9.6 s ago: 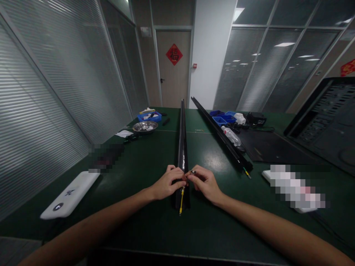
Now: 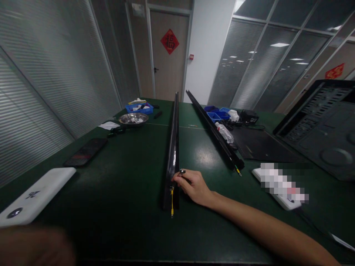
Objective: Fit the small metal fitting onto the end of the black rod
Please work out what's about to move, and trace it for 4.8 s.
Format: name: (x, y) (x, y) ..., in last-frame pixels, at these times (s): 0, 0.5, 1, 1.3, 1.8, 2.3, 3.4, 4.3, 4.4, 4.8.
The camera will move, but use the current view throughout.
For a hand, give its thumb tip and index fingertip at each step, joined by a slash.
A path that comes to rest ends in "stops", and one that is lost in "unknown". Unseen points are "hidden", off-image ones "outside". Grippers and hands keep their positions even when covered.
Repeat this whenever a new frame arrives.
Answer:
right hand: (176, 178)/(172, 182) (177, 175)/(174, 180) (179, 173)/(174, 174) (182, 172)/(178, 173) (181, 170)/(178, 170) (181, 167)/(180, 169) (187, 161)/(180, 164) (185, 165)/(179, 171) (184, 168)/(177, 172) (181, 172)/(176, 170)

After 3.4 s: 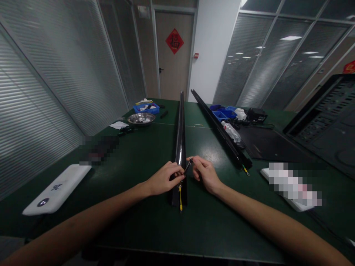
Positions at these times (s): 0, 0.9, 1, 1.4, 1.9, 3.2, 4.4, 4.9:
right hand: (193, 159)/(186, 162) (192, 162)/(186, 169) (191, 165)/(184, 169) (188, 169)/(183, 168) (188, 170)/(185, 167) (190, 169)/(184, 168) (190, 171)/(184, 168) (189, 172)/(183, 167)

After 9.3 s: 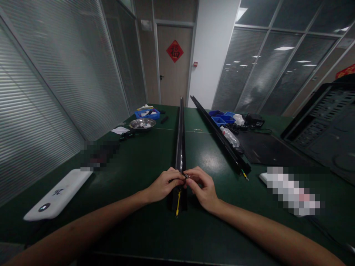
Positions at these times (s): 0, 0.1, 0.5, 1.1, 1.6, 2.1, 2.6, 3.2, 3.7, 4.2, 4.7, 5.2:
left hand: (184, 180)/(187, 185) (184, 180)/(186, 184) (184, 180)/(185, 186) (185, 180)/(186, 187) (185, 180)/(187, 186) (185, 181)/(186, 188) (184, 183)/(185, 186) (185, 183)/(184, 185) (184, 183)/(184, 186) (184, 183)/(180, 185) (186, 183)/(182, 184) (186, 183)/(183, 183)
right hand: (187, 180)/(184, 175) (187, 181)/(184, 175) (186, 184)/(183, 178) (186, 183)/(183, 178) (187, 181)/(183, 177) (189, 180)/(183, 177) (188, 179)/(182, 176) (184, 180)/(182, 184) (184, 181)/(182, 185) (184, 182)/(183, 190) (185, 181)/(182, 188) (185, 179)/(182, 186)

